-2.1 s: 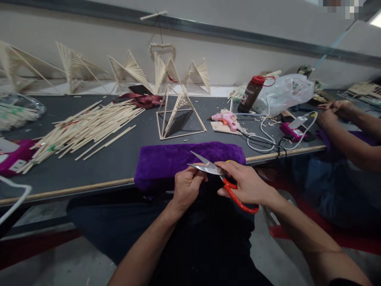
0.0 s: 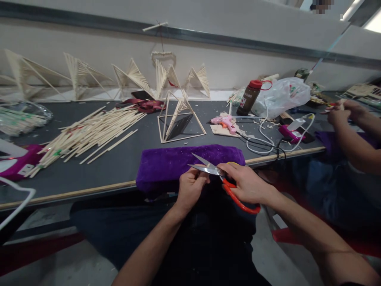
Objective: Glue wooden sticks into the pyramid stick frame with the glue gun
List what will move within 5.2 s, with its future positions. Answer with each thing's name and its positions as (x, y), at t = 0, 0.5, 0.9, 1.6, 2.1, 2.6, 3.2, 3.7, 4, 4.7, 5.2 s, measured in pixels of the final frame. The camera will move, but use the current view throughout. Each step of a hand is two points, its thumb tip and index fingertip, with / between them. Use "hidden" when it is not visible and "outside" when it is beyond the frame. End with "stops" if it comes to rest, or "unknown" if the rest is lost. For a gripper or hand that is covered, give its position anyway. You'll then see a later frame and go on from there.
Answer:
red and yellow handled scissors: (226, 177) (227, 181) (225, 178) (227, 179) (227, 177) (228, 179) (227, 176) (231, 172) (228, 176) (235, 159) (247, 157)
left hand: (207, 171)/(208, 175) (209, 174)/(211, 180) (207, 172)/(208, 184) (207, 175)/(210, 180) (209, 173)/(211, 178) (210, 174)/(213, 177) (210, 173)/(211, 185) (208, 168)/(211, 170) (205, 168)/(208, 170) (202, 170)/(203, 172) (203, 171)/(203, 173)
right hand: (225, 185)/(216, 171) (221, 199)/(216, 175) (227, 184)/(218, 176) (222, 198)/(216, 173) (229, 184)/(220, 175) (223, 199)/(218, 170) (229, 184)/(220, 175) (231, 177)/(224, 173) (227, 181)/(222, 167) (230, 169)/(232, 150) (245, 160)/(247, 151)

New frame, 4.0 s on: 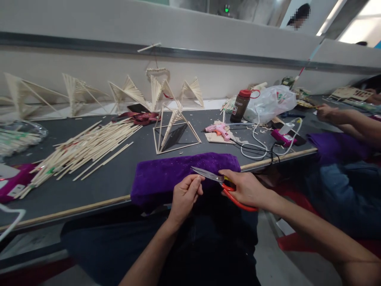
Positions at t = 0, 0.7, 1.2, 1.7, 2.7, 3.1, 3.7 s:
red and yellow handled scissors: (225, 184) (231, 166) (243, 163) (237, 158) (238, 153) stops
thin wooden stick: hidden hidden hidden hidden (196, 166) (191, 117) (160, 126)
left hand: (201, 177)/(204, 179) (198, 180)/(200, 181) (199, 180)/(200, 182) (196, 180)/(199, 182) (196, 173)/(197, 164) (161, 158)/(164, 156) (160, 144)/(163, 141)
right hand: (224, 189)/(219, 174) (227, 177)/(227, 157) (242, 167)/(243, 157) (237, 159)/(239, 152) (201, 153)/(197, 155) (207, 81)/(205, 86) (157, 98)/(158, 96)

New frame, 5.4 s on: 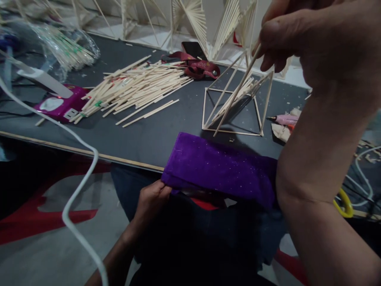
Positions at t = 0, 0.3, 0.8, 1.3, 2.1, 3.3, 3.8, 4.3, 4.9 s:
thin wooden stick: hidden (242, 86) (251, 72) (277, 51) (234, 79) (227, 87) (227, 84) (227, 89) (226, 85)
left hand: (168, 184)/(168, 192) (150, 177)/(150, 178) (172, 162)/(164, 154) (206, 72)/(204, 77) (212, 117)/(212, 114) (209, 123)/(212, 118) stops

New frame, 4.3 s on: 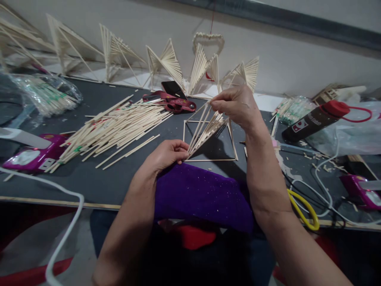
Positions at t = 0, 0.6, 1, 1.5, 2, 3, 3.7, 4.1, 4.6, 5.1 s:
left hand: (189, 157)/(190, 152) (190, 157)/(189, 152) (190, 157)/(189, 152) (190, 156)/(189, 153) (189, 156)/(189, 153) (189, 156)/(189, 153) (193, 155)/(193, 151) (194, 156)/(193, 150) (217, 122)/(214, 119) (211, 126)/(209, 125)
right hand: (211, 104)/(210, 104) (211, 103)/(212, 103) (212, 104)/(212, 103) (212, 103)/(213, 102) (213, 107)/(215, 106) (211, 105)/(210, 104) (220, 107)/(218, 105) stops

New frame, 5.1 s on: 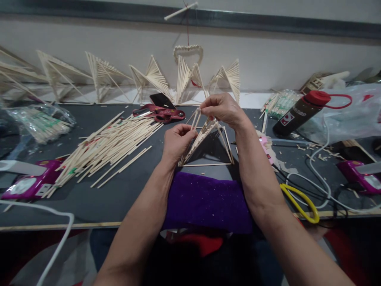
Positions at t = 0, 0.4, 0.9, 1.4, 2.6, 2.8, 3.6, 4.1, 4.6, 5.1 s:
pink glue gun: (266, 146) (266, 146) (266, 146) (266, 146) (278, 128) (289, 113) (241, 106) (236, 106) stops
right hand: (203, 113)/(201, 112) (203, 112)/(202, 112) (226, 85)/(224, 88) (288, 153)/(284, 154) (271, 143)/(282, 141) (269, 137)/(275, 126) (237, 120)/(237, 120) (232, 120)/(232, 121) (230, 121)/(232, 124) (229, 121)/(233, 125)

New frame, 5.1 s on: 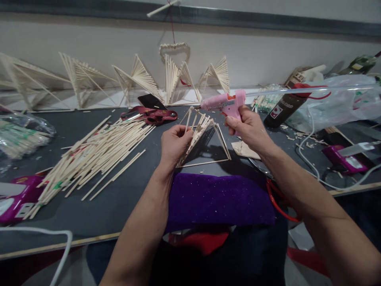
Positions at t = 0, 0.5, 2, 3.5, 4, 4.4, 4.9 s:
pink glue gun: (228, 102) (228, 103) (227, 106) (227, 107) (227, 109) (225, 111) (274, 123)
right hand: (224, 118)/(227, 121) (223, 119)/(225, 120) (224, 121)/(223, 121) (224, 121)/(223, 121) (224, 125)/(223, 114) (223, 127)/(223, 117) (269, 135)/(273, 133)

